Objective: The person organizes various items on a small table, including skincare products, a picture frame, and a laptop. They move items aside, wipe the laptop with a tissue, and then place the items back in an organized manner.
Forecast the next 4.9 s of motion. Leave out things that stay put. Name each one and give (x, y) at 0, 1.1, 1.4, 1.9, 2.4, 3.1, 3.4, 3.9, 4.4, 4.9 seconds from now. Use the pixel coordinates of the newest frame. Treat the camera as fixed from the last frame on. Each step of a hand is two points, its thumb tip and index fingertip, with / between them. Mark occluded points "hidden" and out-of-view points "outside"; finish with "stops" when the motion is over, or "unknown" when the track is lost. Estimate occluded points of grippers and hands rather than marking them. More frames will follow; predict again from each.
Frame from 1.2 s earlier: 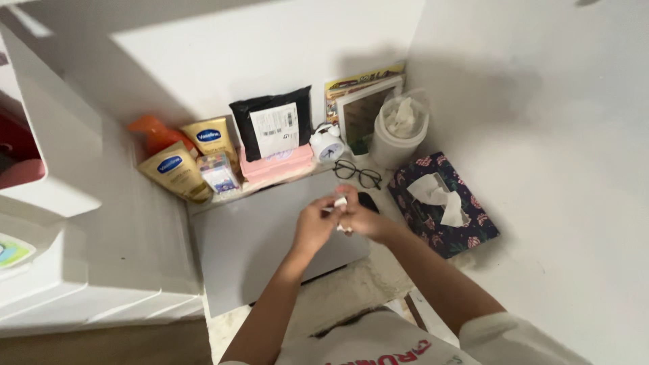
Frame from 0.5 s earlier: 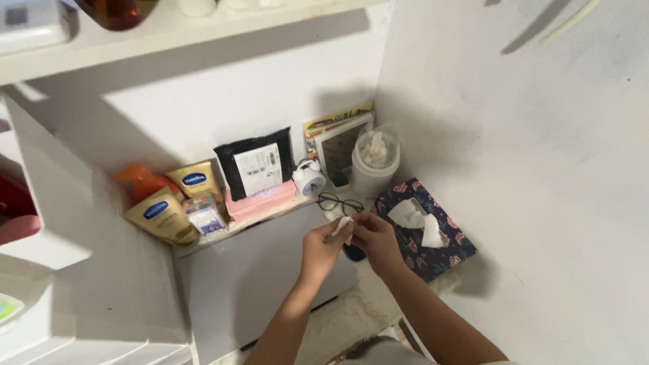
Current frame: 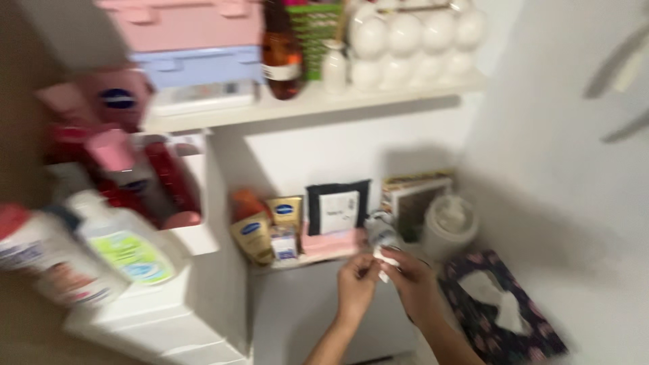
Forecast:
crumpled white tissue: (384, 261) (350, 150) (337, 160) (349, 181) (349, 183) (354, 151) (376, 133) (381, 129) (381, 133) (370, 159)
white remote control: (201, 99) (201, 99) (209, 95) (214, 99) (219, 74) (358, 180) (377, 188) (385, 184) (378, 179) (367, 181)
left hand: (378, 261)/(381, 261) (153, 72)/(130, 46) (199, 121)/(177, 74) (197, 124)/(185, 98) (215, 117)/(181, 69) (326, 159)/(345, 137) (353, 164)/(375, 148) (367, 165)/(382, 140) (381, 176)/(356, 139) (363, 170)/(350, 144)
right hand: (386, 268)/(385, 256) (347, 158)/(342, 141) (333, 161)/(327, 148) (348, 186)/(350, 163) (344, 185)/(346, 171) (373, 160)/(359, 144) (395, 147)/(380, 128) (413, 148)/(386, 122) (409, 164)/(376, 139) (394, 183)/(371, 170)

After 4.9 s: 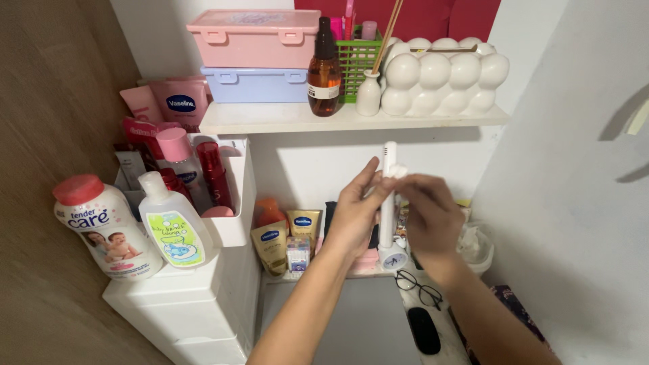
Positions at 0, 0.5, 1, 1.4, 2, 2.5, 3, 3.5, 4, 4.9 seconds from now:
crumpled white tissue: (398, 172) (378, 184) (357, 218) (362, 224) (376, 201) (374, 190) (372, 196) (374, 181) (375, 184) (374, 194)
white remote control: (388, 197) (374, 188) (360, 181) (352, 179) (354, 181) (355, 183) (364, 194) (376, 204) (376, 209) (370, 203)
left hand: (389, 183)/(377, 160) (363, 164)/(385, 162) (342, 154)/(371, 150) (325, 158)/(355, 146) (327, 159)/(361, 147) (327, 164)/(360, 148) (338, 173)/(373, 160) (347, 180)/(382, 177) (346, 185)/(378, 184) (341, 177)/(383, 171)
right hand: (417, 196)/(398, 182) (398, 202)/(379, 191) (381, 232)/(365, 221) (376, 241)/(360, 228) (395, 218)/(378, 208) (398, 212)/(376, 196) (395, 227)/(367, 205) (390, 216)/(366, 193) (390, 214)/(371, 198) (373, 211)/(374, 202)

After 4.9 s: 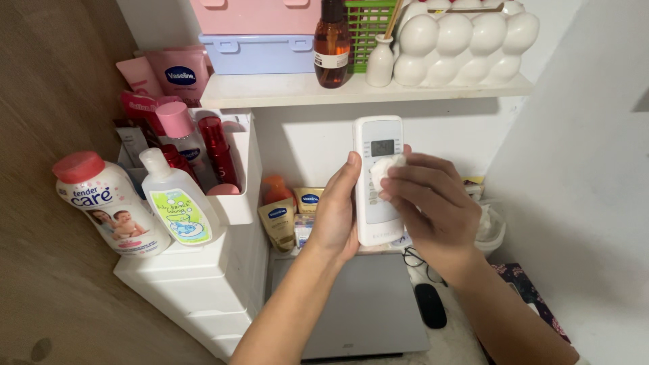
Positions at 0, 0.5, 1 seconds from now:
crumpled white tissue: (385, 171) (381, 177) (349, 167)
white remote control: (380, 181) (378, 186) (348, 167)
left hand: (350, 153)/(395, 147) (353, 158)/(396, 154) (318, 142)/(356, 129)
right hand: (384, 190)/(385, 180) (403, 198)/(378, 180) (367, 178)/(349, 170)

